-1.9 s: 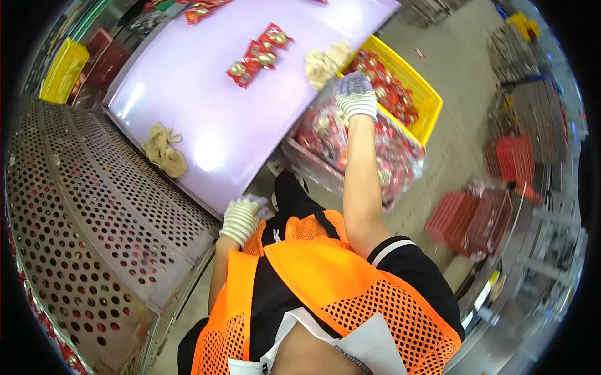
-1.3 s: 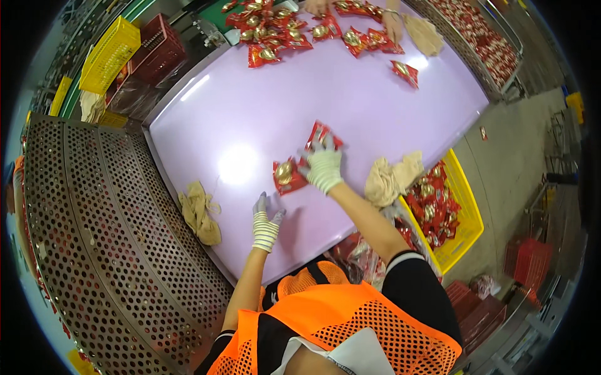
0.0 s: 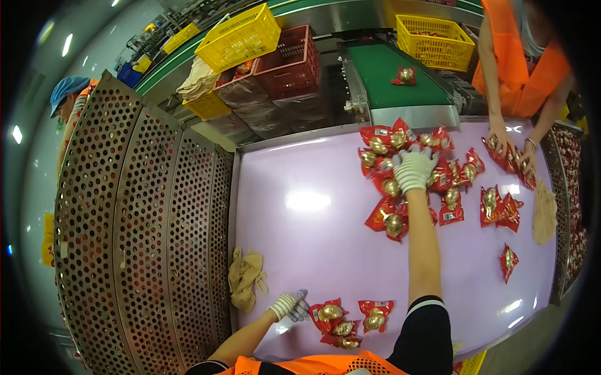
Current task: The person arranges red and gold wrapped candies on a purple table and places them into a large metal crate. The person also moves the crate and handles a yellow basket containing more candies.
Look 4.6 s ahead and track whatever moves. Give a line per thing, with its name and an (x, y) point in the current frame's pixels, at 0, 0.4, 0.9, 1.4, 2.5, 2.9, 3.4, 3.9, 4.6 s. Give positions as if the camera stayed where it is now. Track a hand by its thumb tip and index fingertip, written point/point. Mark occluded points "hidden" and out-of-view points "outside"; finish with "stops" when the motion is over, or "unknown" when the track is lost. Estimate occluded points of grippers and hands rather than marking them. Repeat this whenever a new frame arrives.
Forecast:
bunch of red and gold wrapped candies: (347, 323) (351, 311) (351, 317) (352, 319) (353, 322) (314, 340) (308, 352) (309, 350) (322, 347)
left hand: (304, 290)/(308, 309) (306, 281)/(306, 294) (308, 290)/(309, 289) (318, 301)/(325, 296) (351, 335)/(355, 320) (324, 354)/(331, 355) (359, 305)/(374, 294) (349, 361)/(358, 357) (293, 365)/(297, 350)
right hand: (397, 158)/(404, 155) (362, 247)/(366, 239) (395, 335)/(400, 327) (353, 340)/(369, 328) (372, 323)/(384, 318) (362, 348)/(377, 336) (378, 291)/(387, 280) (387, 347)/(388, 336) (329, 368)/(337, 352)

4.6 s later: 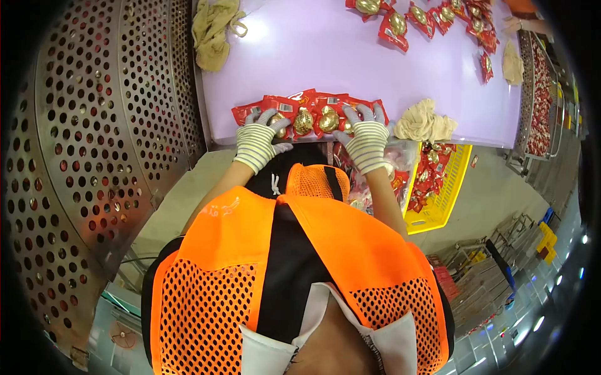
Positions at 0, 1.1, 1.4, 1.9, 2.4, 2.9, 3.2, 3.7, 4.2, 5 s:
bunch of red and gold wrapped candies: (312, 118) (312, 120) (306, 102) (293, 110) (294, 96) (300, 102) hidden hidden hidden hidden
left hand: (283, 149)/(286, 122) (296, 147)/(296, 117) (285, 124)/(291, 97) (258, 134)/(275, 109) (271, 120)/(279, 94) (283, 117)/(283, 94) unknown
right hand: (334, 136)/(341, 109) (329, 141)/(332, 116) (320, 122)/(326, 98) (310, 130)/(312, 107) (309, 119)/(316, 97) (327, 118)/(333, 93) unknown

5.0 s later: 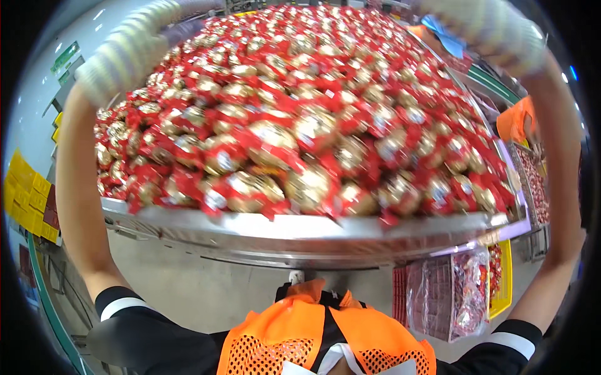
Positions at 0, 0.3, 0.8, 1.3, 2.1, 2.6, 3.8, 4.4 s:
bunch of red and gold wrapped candies: hidden (465, 183) (465, 183) (465, 183) (463, 187) (457, 202) (439, 242) (441, 246)
left hand: (205, 29)/(218, 11) (436, 276)/(457, 263) (455, 273)/(460, 271) (440, 232)/(441, 229) (459, 192)/(461, 179) (443, 223)/(447, 208) (439, 227)/(440, 218) (443, 245)/(450, 244)

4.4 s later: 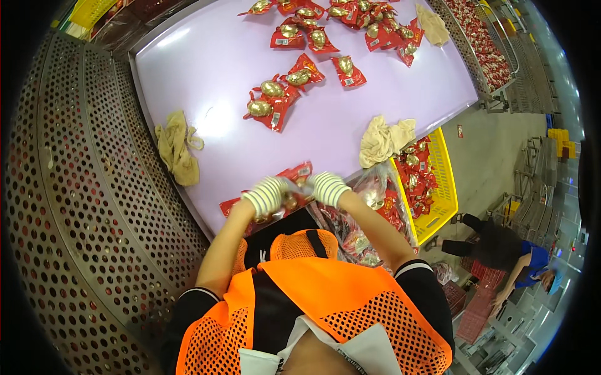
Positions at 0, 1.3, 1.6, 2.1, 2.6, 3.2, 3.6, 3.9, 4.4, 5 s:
bunch of red and gold wrapped candies: (280, 194) (280, 195) (284, 192) (261, 174) (259, 169) hidden hidden hidden hidden hidden
left hand: (282, 192)/(296, 183) (263, 220)/(246, 199) (277, 220)/(268, 200) (248, 198)/(241, 174) (244, 181)/(234, 163) unknown
right hand: (310, 179)/(314, 173) (322, 196)/(313, 175) (306, 204)/(298, 181) (275, 184)/(273, 165) (277, 188)/(271, 164) unknown

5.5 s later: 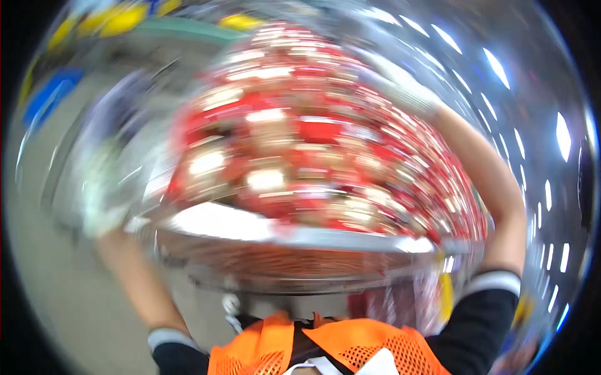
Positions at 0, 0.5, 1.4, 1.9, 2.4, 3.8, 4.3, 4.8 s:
bunch of red and gold wrapped candies: hidden hidden (404, 215) (404, 215) (410, 210) (402, 230) (412, 240) (420, 233)
right hand: (348, 64)/(344, 43) (455, 307)/(460, 296) (405, 286)/(404, 281) (411, 224)/(410, 221) (400, 186)/(402, 181) (387, 229)/(385, 226) (395, 256)/(392, 245) (401, 240)/(399, 234)

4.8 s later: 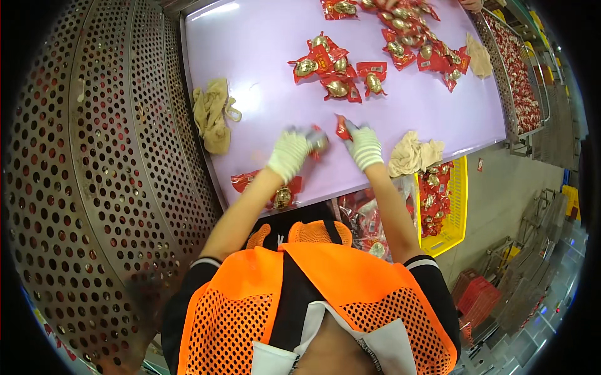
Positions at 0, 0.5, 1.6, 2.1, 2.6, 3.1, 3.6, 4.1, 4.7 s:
bunch of red and gold wrapped candies: (277, 190) (277, 190) (276, 191) (291, 185) (283, 192) (290, 191) (293, 186) (302, 182) (282, 170)
left hand: (311, 149)/(319, 140) (306, 76)/(307, 61) (318, 150)/(312, 146) (343, 159)/(341, 150) (325, 189)/(321, 168) (288, 203)/(286, 179) (279, 177)/(294, 158) (284, 178)/(291, 159) (267, 166)/(264, 159)
right hand: (347, 139)/(345, 125) (328, 111)/(343, 101) (367, 174)/(370, 154) (367, 178)/(365, 157) (340, 190)/(337, 168) (324, 198)/(324, 173) (322, 190)/(321, 171) (312, 190)/(314, 170) (301, 173)/(299, 154)

